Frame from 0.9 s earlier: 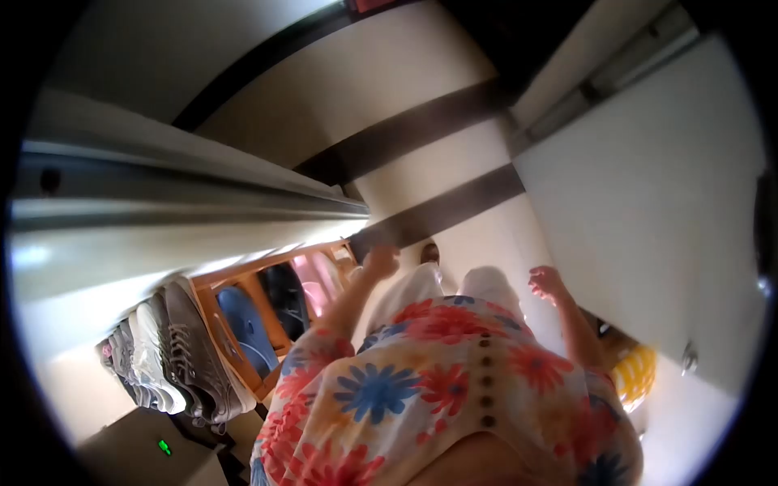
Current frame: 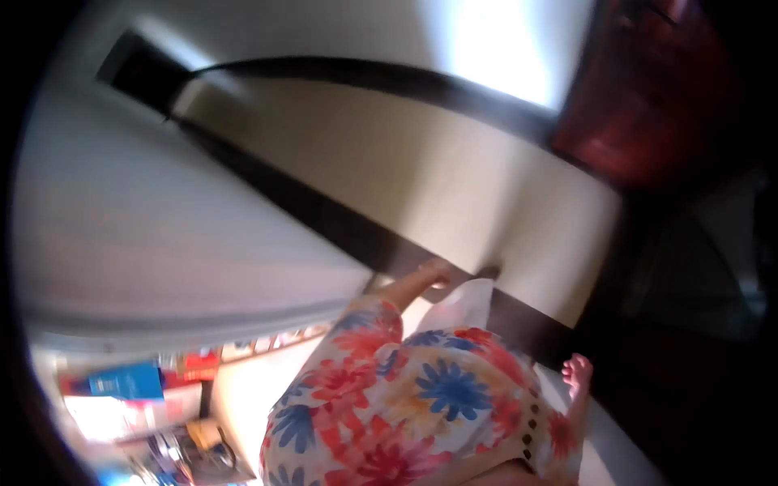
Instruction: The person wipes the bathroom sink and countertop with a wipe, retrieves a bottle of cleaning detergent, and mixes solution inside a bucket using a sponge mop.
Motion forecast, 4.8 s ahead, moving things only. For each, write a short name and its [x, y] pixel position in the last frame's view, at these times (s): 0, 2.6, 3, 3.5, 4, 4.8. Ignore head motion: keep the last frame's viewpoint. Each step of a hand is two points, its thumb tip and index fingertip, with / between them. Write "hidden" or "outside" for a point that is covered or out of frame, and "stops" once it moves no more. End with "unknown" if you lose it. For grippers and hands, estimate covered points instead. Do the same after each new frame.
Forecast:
gray mesh door curtain: [141, 73] hidden [756, 267] [705, 335] [752, 269] hidden

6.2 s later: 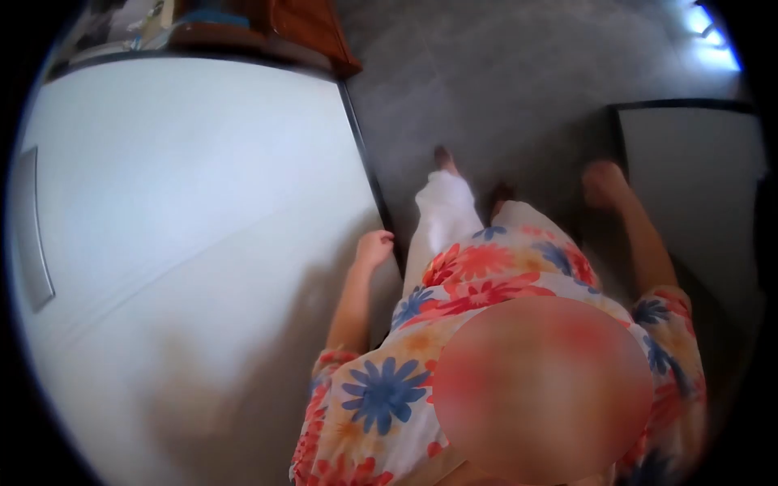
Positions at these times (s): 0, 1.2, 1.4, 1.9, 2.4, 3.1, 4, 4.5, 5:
left hand: [390, 243]/[391, 237] [348, 193]/[351, 188] [324, 71]/[331, 68] outside outside [618, 195]/[605, 189] outside outside [467, 450]/[453, 451]
right hand: [591, 176]/[587, 172] [649, 61]/[641, 55] [647, 33]/[643, 33] unknown

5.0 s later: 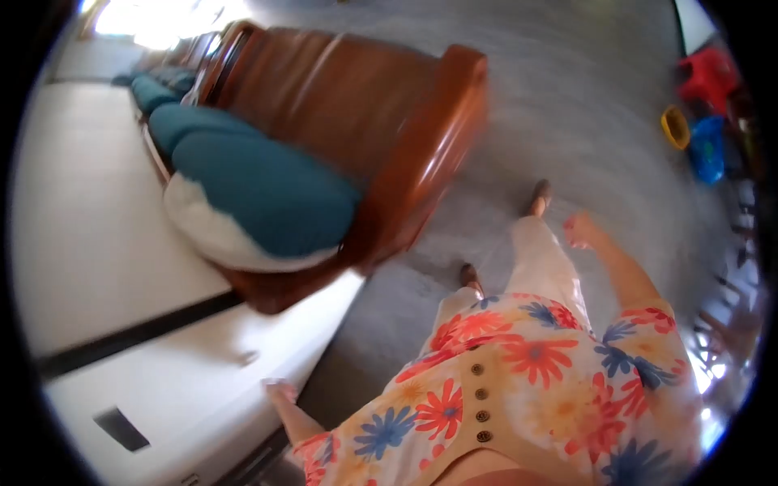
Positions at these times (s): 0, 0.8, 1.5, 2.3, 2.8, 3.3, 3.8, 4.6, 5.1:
left hand: [278, 382]/[271, 382] [425, 96]/[419, 101] outside outside outside unknown
right hand: [569, 233]/[565, 231] [620, 72]/[616, 73] [627, 0]/[626, 1] outside unknown

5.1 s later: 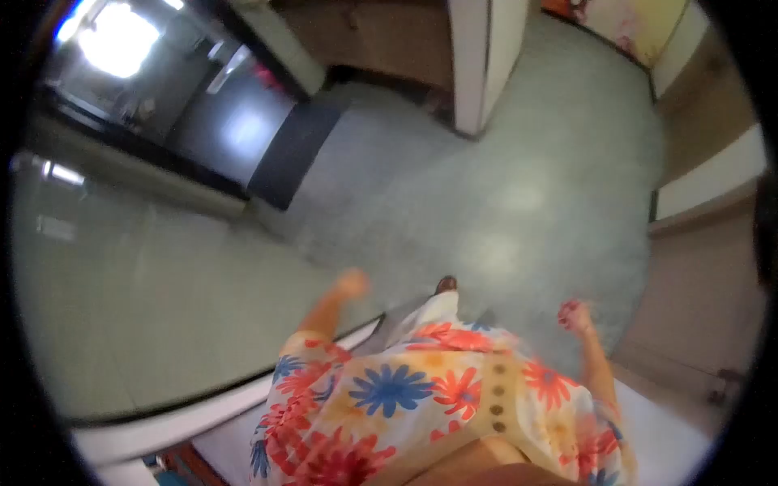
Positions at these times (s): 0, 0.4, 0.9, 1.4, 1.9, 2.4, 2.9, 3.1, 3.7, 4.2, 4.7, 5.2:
white wipe: hidden hidden hidden hidden hidden hidden outside outside outside outside outside [667, 29]
left hand: [363, 290]/[363, 281] [422, 64]/[420, 68] outside unknown
right hand: [563, 308]/[560, 306] [585, 267]/[581, 267] [592, 189]/[590, 190] [618, 301]/[615, 301] [630, 321]/[627, 321] [632, 313]/[629, 308] [623, 275]/[620, 274] [606, 252]/[604, 251] [555, 90]/[549, 90] [541, 41]/[537, 43] [621, 1]/[619, 7] [672, 20]/[676, 25]

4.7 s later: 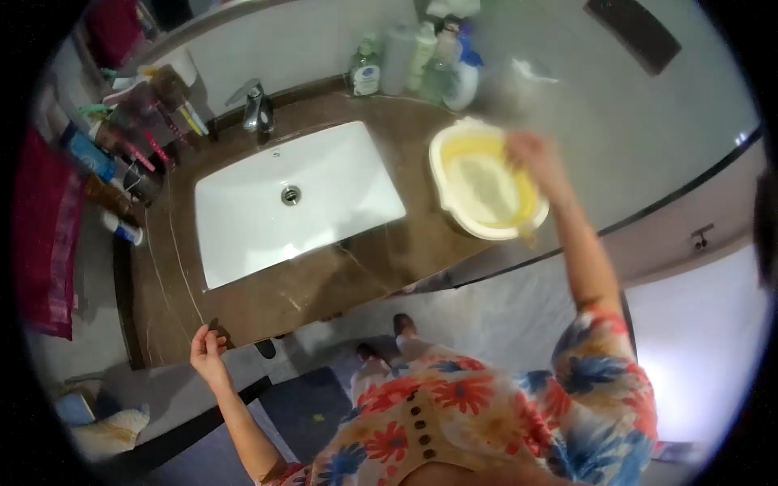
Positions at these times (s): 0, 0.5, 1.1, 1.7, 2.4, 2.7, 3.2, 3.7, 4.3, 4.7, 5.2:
white wipe: [530, 92] [528, 75] [507, 144] [346, 241] [296, 265] [332, 247] [253, 264] [216, 272] [259, 123] [235, 200] [358, 107]
left hand: [209, 332]/[206, 326] [221, 332]/[218, 326] [267, 293]/[266, 287] [258, 325]/[258, 319] [242, 366]/[240, 359] [239, 376]/[238, 369] [261, 378]/[259, 372] [234, 356]/[229, 350] [242, 296]/[236, 292] [261, 294]/[253, 287] [276, 291]/[267, 284]
right hand: [511, 137]/[505, 147] [529, 51]/[531, 51] [511, 136]/[511, 132] [333, 257]/[330, 250] [299, 284]/[283, 268] [344, 255]/[338, 251] [271, 282]/[258, 277] [234, 287]/[227, 288] [259, 137]/[261, 135] [243, 215]/[236, 213] [359, 118]/[353, 110]

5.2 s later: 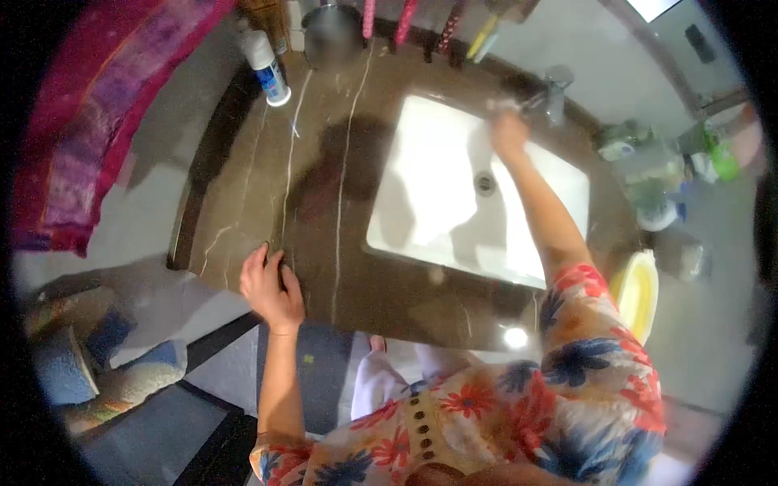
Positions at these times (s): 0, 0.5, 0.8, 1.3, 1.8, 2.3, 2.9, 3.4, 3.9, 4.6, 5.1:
white wipe: [503, 108] [472, 123] [392, 135] [367, 145] [523, 133] [576, 146] [602, 124] [613, 144] [593, 155] [633, 220] [622, 195]
left hand: [283, 268]/[277, 255] [288, 275]/[282, 260] [292, 277]/[286, 262] [297, 274]/[291, 259] [305, 272]/[300, 255] [338, 280]/[330, 262] [354, 289]/[347, 271] [360, 292]/[353, 275] [374, 290]/[364, 272] [402, 296]/[390, 278] [403, 296]/[389, 276]
right hand: [495, 118]/[493, 106] [498, 115]/[479, 112] [412, 122]/[409, 114] [365, 180]/[367, 142] [520, 153]/[533, 128] [572, 159]/[574, 144] [610, 131]/[605, 119] [623, 150]/[619, 140] [591, 159]/[588, 153] [621, 209]/[635, 212] [612, 193]/[623, 186]

